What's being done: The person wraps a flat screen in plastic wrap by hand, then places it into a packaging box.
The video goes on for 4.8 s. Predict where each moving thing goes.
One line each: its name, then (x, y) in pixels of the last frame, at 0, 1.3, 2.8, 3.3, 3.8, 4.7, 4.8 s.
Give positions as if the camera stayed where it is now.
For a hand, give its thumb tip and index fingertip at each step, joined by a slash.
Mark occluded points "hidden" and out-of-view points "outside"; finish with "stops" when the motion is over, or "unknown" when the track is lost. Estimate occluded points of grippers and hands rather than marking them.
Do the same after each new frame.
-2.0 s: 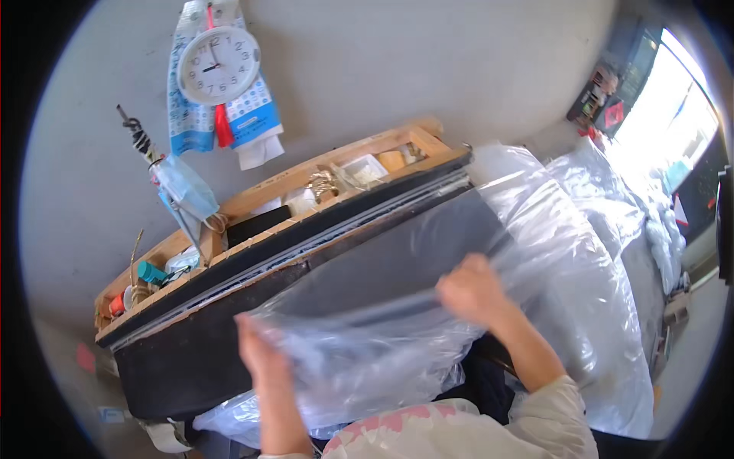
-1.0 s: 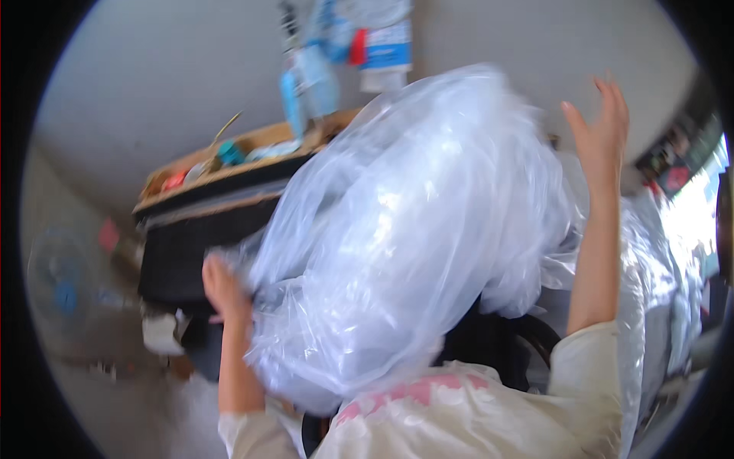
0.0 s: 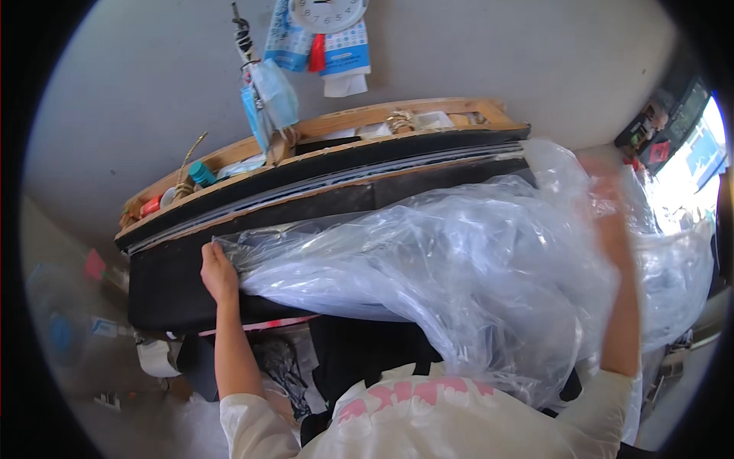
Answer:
clear plastic sheet: (447, 264) (407, 247) (400, 276) (341, 269) (320, 251) (387, 258) (373, 283)
left hand: (212, 247)/(215, 251) (158, 282)/(158, 287) unknown
right hand: (604, 233)/(612, 200) (568, 108)/(576, 81) (479, 199)/(484, 185) (539, 144)/(536, 142) (531, 143)/(527, 145) (484, 174)/(488, 161) (432, 218)/(433, 199)

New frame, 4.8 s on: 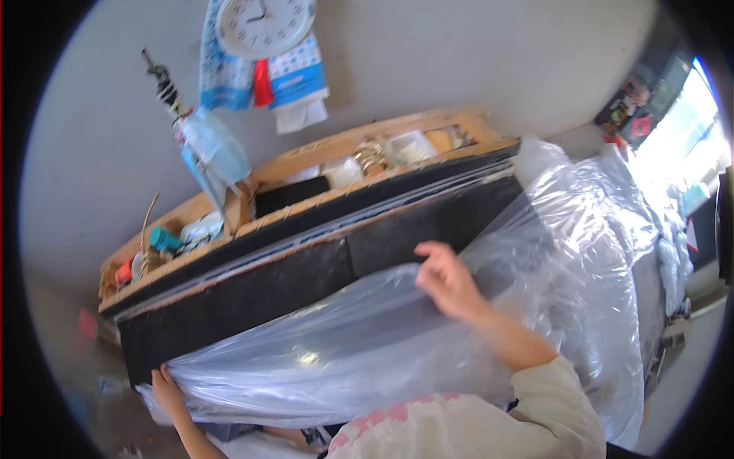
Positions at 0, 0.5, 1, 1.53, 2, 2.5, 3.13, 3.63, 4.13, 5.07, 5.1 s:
clear plastic sheet: (367, 344) (387, 339) (361, 334) (369, 338) (367, 320) (392, 342) (354, 371) (301, 320) (323, 292) (454, 341) (459, 340)
left hand: (161, 369)/(160, 373) (254, 335)/(255, 336) (164, 347)/(165, 347) (146, 377)/(145, 377) (144, 366)/(142, 367) unknown
right hand: (425, 275)/(424, 251) (441, 295)/(437, 264) (544, 243)/(539, 242) (483, 293)/(471, 289) (494, 290)/(501, 269) (477, 244)/(491, 216) (518, 166)/(516, 159) (529, 166)/(530, 162) (522, 167)/(529, 158) (395, 362)/(383, 331) (399, 363)/(387, 328)

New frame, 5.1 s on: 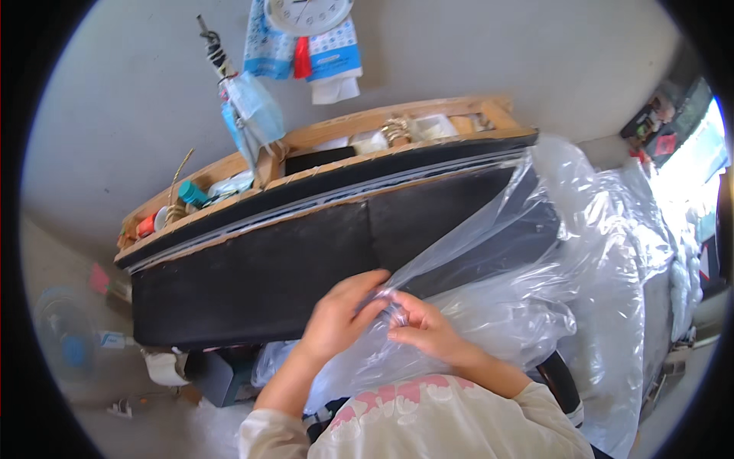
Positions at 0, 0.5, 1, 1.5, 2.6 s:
clear plastic sheet: (453, 316) (411, 314) (318, 318) (324, 320) (456, 313)
left hand: (382, 297)/(381, 279) (173, 313)/(183, 304) (148, 313)/(157, 318) (155, 301)/(163, 306) (155, 306)/(156, 310)
right hand: (391, 332)/(383, 297) (542, 271)/(542, 271) (410, 206)/(401, 192) (302, 372)/(311, 361) (690, 281)/(691, 271)

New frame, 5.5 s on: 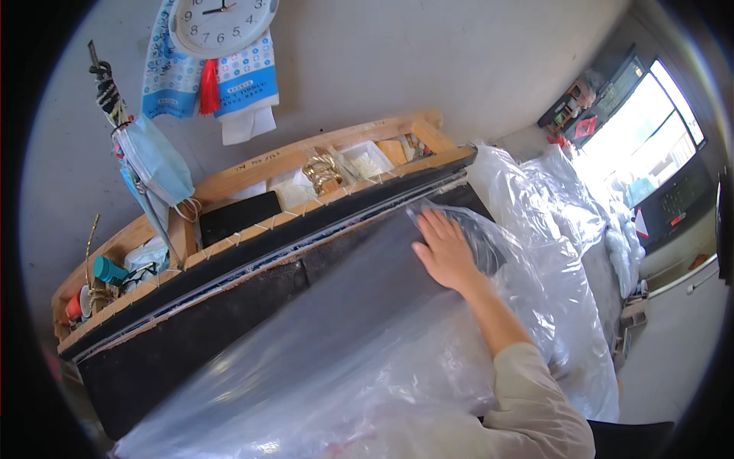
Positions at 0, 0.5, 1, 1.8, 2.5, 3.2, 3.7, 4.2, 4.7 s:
clear plastic sheet: (356, 356) (347, 371) (353, 379) (252, 360) (337, 351) (374, 402) (401, 440) (362, 354) (372, 367)
right hand: (419, 251)/(424, 224) (411, 252)/(415, 226) (410, 214)/(413, 206) (473, 158)/(461, 163) (460, 196)/(463, 187) (440, 310)/(439, 304) (505, 279)/(503, 264) (460, 272)/(470, 245) (529, 242)/(531, 236)

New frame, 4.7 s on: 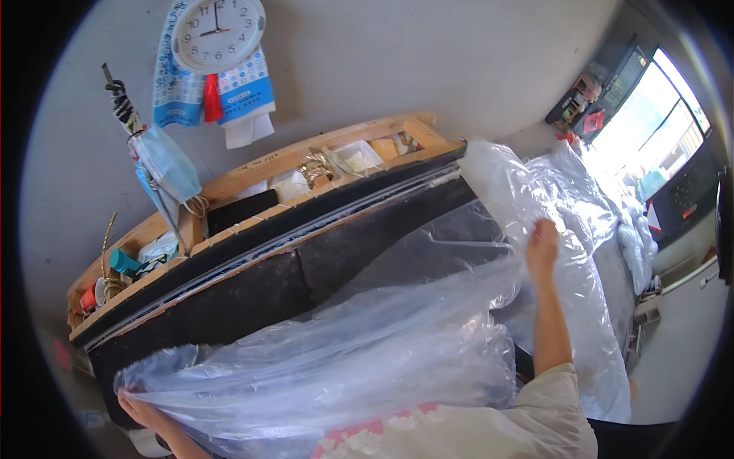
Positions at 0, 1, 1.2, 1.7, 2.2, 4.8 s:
clear plastic sheet: (356, 350) (260, 379) (242, 390) (345, 347) (345, 350) (256, 403)
left hand: (121, 391)/(123, 383) (118, 372)/(126, 381) (120, 368)/(127, 375) (118, 370)/(120, 373) (116, 376)/(119, 379) unknown
right hand: (525, 234)/(527, 227) (277, 414)/(267, 402) (218, 366)/(219, 355) (594, 216)/(593, 217) (514, 348)/(510, 331) (479, 179)/(480, 171)

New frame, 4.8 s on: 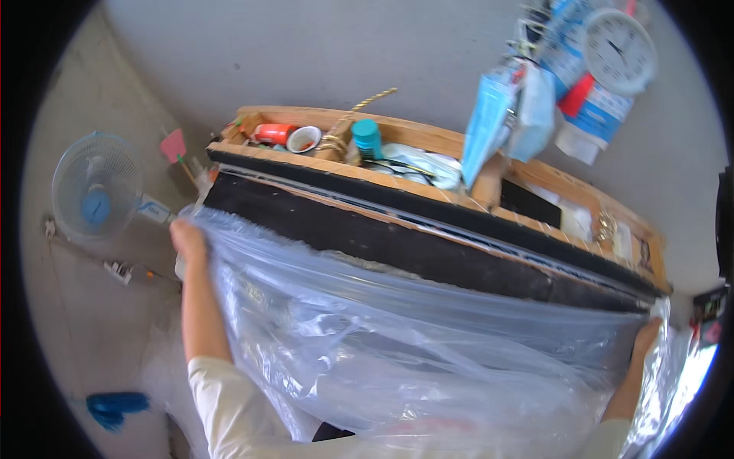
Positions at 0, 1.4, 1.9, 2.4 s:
clear plastic sheet: (401, 350) (507, 370) outside (388, 412)
left hand: (186, 222)/(187, 224) (195, 218)/(190, 207) outside (271, 383)/(282, 379)
right hand: (652, 322)/(657, 316) (654, 341)/(671, 330) (568, 423)/(541, 394) (431, 425)/(425, 411)

